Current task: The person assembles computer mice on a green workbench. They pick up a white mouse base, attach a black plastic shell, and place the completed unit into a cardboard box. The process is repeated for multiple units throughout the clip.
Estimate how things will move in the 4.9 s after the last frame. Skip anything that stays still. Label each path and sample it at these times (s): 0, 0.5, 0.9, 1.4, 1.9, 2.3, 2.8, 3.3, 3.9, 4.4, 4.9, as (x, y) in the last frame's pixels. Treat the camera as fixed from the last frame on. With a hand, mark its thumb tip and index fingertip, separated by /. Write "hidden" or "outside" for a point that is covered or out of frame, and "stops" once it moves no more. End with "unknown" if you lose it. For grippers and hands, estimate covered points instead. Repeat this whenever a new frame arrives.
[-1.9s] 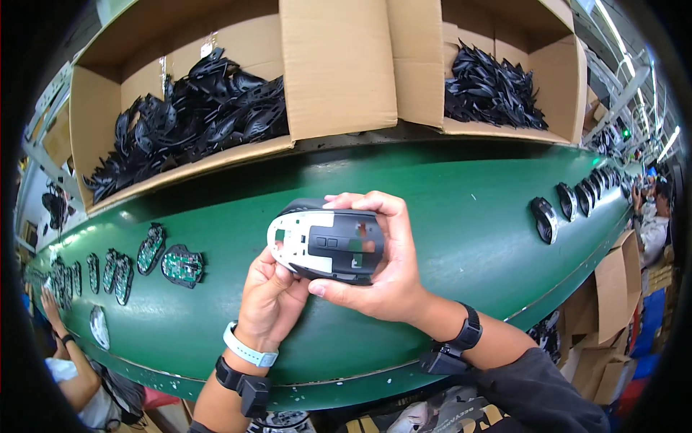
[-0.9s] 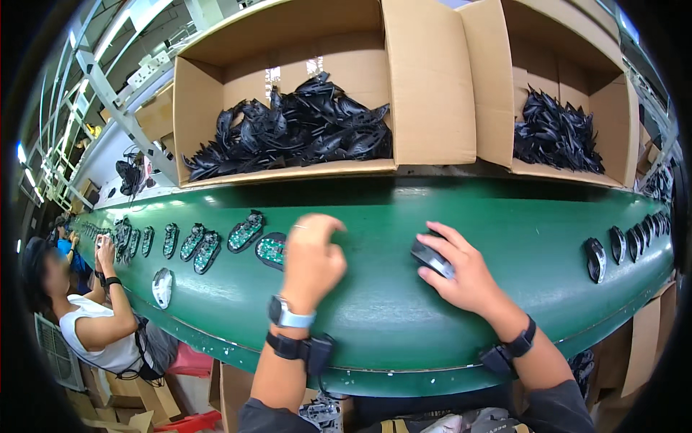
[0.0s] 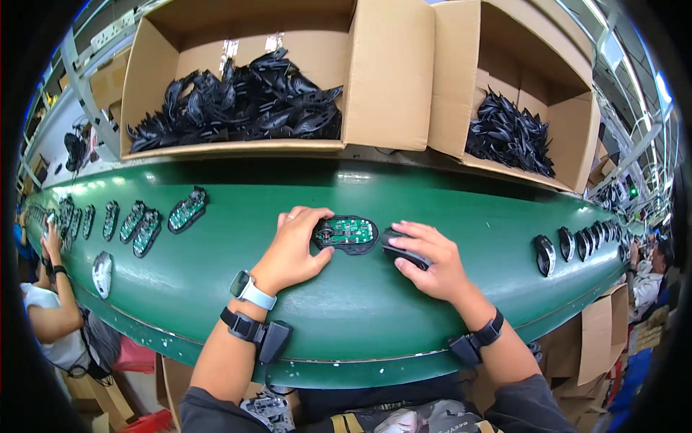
black and white mouse shell: (405, 250) (339, 240) (340, 240) (344, 242) (322, 225) (517, 261) (529, 263) (531, 253) (555, 259) stops
mouse base with green circuit board: (346, 234) (338, 247) (339, 249) (343, 251) hidden hidden hidden hidden hidden hidden hidden
black and white mouse shell: hidden hidden hidden hidden hidden hidden hidden hidden (219, 402) (391, 236) (388, 233)
black plastic side panel: hidden hidden hidden hidden hidden hidden hidden hidden hidden (459, 132) (486, 111)
left hand: (326, 253)/(331, 216) (326, 257)/(329, 209) (330, 255)/(333, 208) (332, 255)/(336, 208) (287, 240)/(285, 191) (302, 210)/(311, 196) (253, 369)/(246, 363) (236, 372)/(228, 371) (217, 409)/(215, 397) (394, 245)/(379, 202) (391, 239)/(375, 202)
right hand: (399, 265)/(392, 243) (352, 258)/(332, 245) (356, 259)/(332, 244) (362, 259)/(337, 247) (328, 254)/(317, 243) (496, 260)/(501, 246) (526, 260)/(528, 244) (531, 250)/(533, 234) (542, 254)/(553, 240) (455, 147)/(461, 129) (486, 119)/(486, 119)

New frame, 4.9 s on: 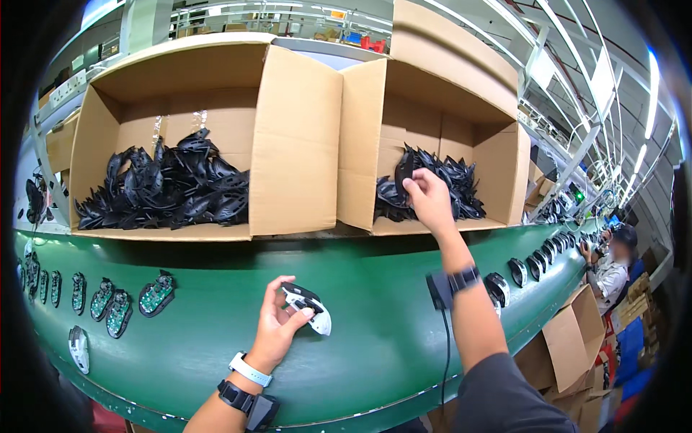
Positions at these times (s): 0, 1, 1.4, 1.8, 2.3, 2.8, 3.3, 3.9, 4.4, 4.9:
black and white mouse shell: (308, 307) (315, 318) (285, 319) (286, 324) (315, 338) (324, 304) (302, 327) (231, 283) (230, 292) (250, 313)
black plastic side panel: (404, 173) (334, 318) (330, 315) (320, 318) (336, 346) (323, 326) (320, 335) hidden hidden hidden
black plastic side panel: hidden hidden hidden hidden hidden hidden hidden hidden (245, 274) (270, 309)
left hand: (311, 314)/(294, 279) (319, 320)/(299, 280) (266, 303)/(283, 276) (265, 303)/(284, 280) (288, 319)/(322, 323) (296, 324)/(300, 301) (244, 311)/(315, 314) (217, 281)/(230, 273) (225, 288)/(211, 256) (264, 325)/(245, 273)
right hand: (404, 182)/(405, 181) (339, 327)/(333, 287) (332, 323)/(331, 278) (323, 327)/(322, 285) (334, 362)/(309, 300) (329, 339)/(340, 276) (328, 350)/(296, 293) (218, 209)/(212, 202) (250, 283)/(241, 267) (269, 309)/(277, 284)

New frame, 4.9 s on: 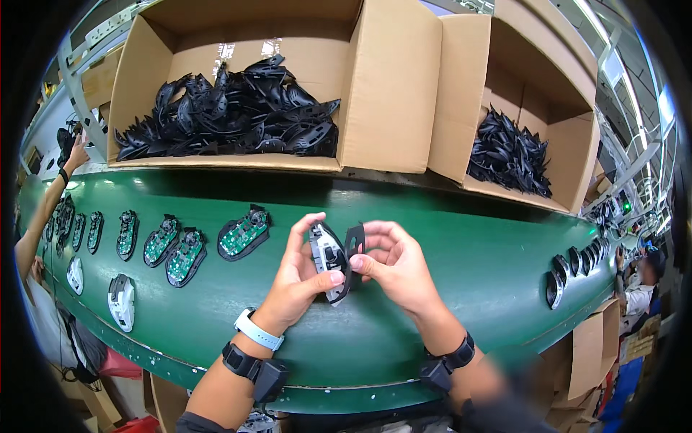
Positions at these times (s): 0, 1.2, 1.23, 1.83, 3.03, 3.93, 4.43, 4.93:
black and white mouse shell: (329, 261) (333, 264) (335, 265) (354, 250) hidden (469, 288) (489, 314) (506, 419)
black plastic side panel: (351, 258) (329, 271) (330, 271) hidden hidden hidden hidden hidden
mouse base with green circuit board: (243, 234) (243, 234) (243, 234) (296, 242) hidden hidden (489, 321) (504, 428)
left hand: (346, 276)/(324, 214) (320, 264)/(308, 238) (320, 265)/(308, 240) (270, 249)/(263, 223) (299, 241)/(300, 220) (316, 272)/(323, 257) (336, 275)/(343, 265) (488, 420)/(489, 382)
right hand: (352, 257)/(360, 229) (326, 283)/(332, 253) (327, 284)/(334, 256) (349, 267)/(346, 241) (322, 273)/(317, 247) (461, 297)/(465, 276) (494, 315)/(490, 284) outside/(517, 415)

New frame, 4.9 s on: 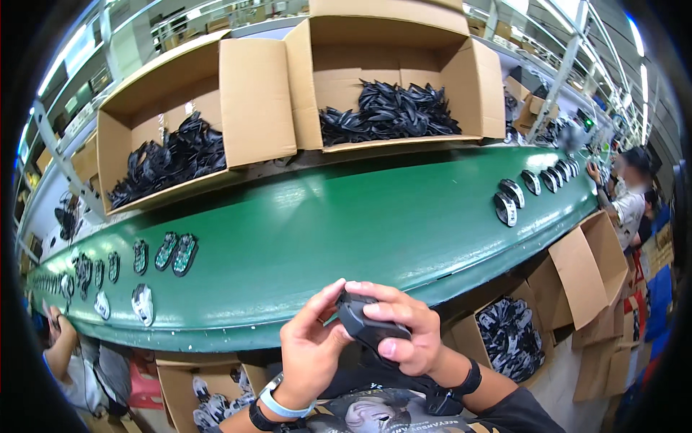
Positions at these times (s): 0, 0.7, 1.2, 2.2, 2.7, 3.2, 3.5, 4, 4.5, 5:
black and white mouse shell: (371, 324) (395, 292) (372, 357) (306, 324) (380, 266) (484, 198) (481, 204) (481, 204) (487, 202) (500, 198)
mouse base with green circuit board: (362, 331) (390, 287) (354, 304) (301, 328) hidden hidden hidden hidden hidden hidden
black and white mouse shell: (143, 304) (143, 304) (143, 304) (143, 304) (143, 304) (143, 304) (143, 304) (162, 290) (194, 285) (281, 211)
left hand: (357, 328)/(337, 282) (411, 337)/(377, 273) (372, 379)/(357, 327) (292, 332)/(312, 320) (367, 300)/(356, 276) (329, 291)/(329, 285) (260, 304)/(259, 302) (173, 281)/(155, 278) (206, 285)/(178, 271) (271, 200)/(281, 193)
right hand: (380, 347)/(360, 309) (406, 321)/(404, 260) (373, 369)/(361, 320) (327, 355)/(341, 319) (364, 314)/(384, 251) (476, 205)/(479, 194) (482, 210)/(481, 198) (481, 206)/(479, 196) (486, 203)/(485, 193) (496, 196)/(500, 191)

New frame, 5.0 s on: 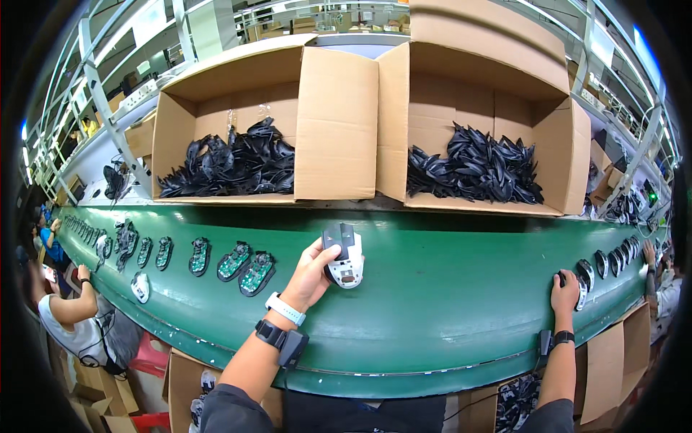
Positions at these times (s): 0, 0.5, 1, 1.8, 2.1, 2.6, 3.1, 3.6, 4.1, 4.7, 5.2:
black and white mouse shell: (343, 255) (341, 250) (342, 248) (354, 254) (353, 257) (378, 250) (378, 265) (393, 265) (372, 274) (343, 275) (303, 276)
black plastic side panel: hidden hidden (435, 172) (375, 255) (372, 257) (380, 276) (364, 291) hidden hidden hidden hidden
mouse base with green circuit board: (256, 273) (256, 273) (256, 273) (256, 273) (256, 273) (256, 273) (256, 273) (256, 273) (310, 268) (310, 278) (297, 283)
left hand: (334, 244)/(347, 236) (332, 243)/(351, 241) (328, 242)/(349, 235) (340, 247)/(362, 246) (335, 249)/(362, 251) (355, 269)/(362, 258) (335, 269)/(345, 259) (372, 301)/(377, 290) (317, 301)/(303, 284) (303, 286)/(316, 254) (295, 281)/(310, 247)
right hand: (559, 276)/(564, 272) (464, 196)/(467, 193) (435, 181)/(434, 181) (374, 271)/(378, 261) (368, 273)/(372, 262) (362, 277)/(366, 261) (357, 296)/(383, 249) (380, 265)/(390, 241) (369, 292)/(363, 273) (349, 287)/(340, 269) (322, 288)/(307, 274)

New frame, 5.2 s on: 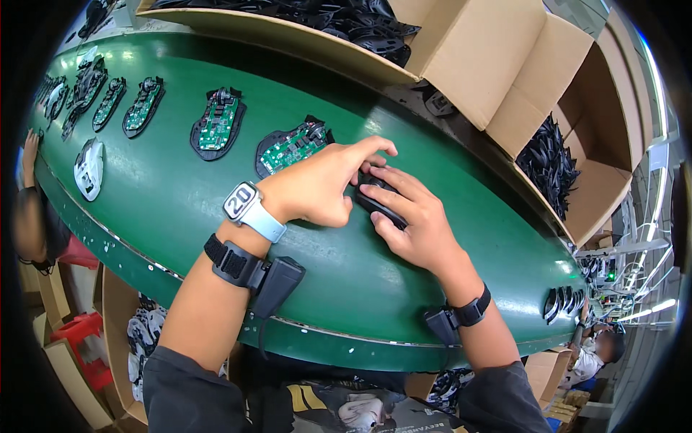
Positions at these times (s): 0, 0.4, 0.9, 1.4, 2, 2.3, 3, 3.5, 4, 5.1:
black and white mouse shell: (379, 200) (377, 208) (532, 270) (532, 278) (544, 305) stops
black and white mouse shell: hidden hidden hidden (170, 340) (408, 189) (414, 126) (412, 168) (422, 190) (413, 202) (418, 202)
black plastic side panel: hidden hidden hidden hidden hidden hidden hidden (483, 187) (435, 242) (443, 223)
left hand: (344, 193)/(390, 154) (366, 160)/(386, 126) (152, 341)/(151, 337) (175, 343)/(164, 336) (388, 170)/(388, 157) (398, 190)/(409, 136) (412, 178)/(405, 146) (417, 214)/(426, 168) (414, 232)/(421, 190) (431, 224)/(414, 149)
right hand: (379, 216)/(367, 191) (372, 211)/(365, 186) (529, 267)/(533, 259) (531, 276)/(537, 270) (498, 237)/(511, 223) (443, 67)/(445, 56) (392, 21)/(384, 23) (509, 181)/(497, 165) (444, 231)/(455, 214) (446, 219)/(453, 194)

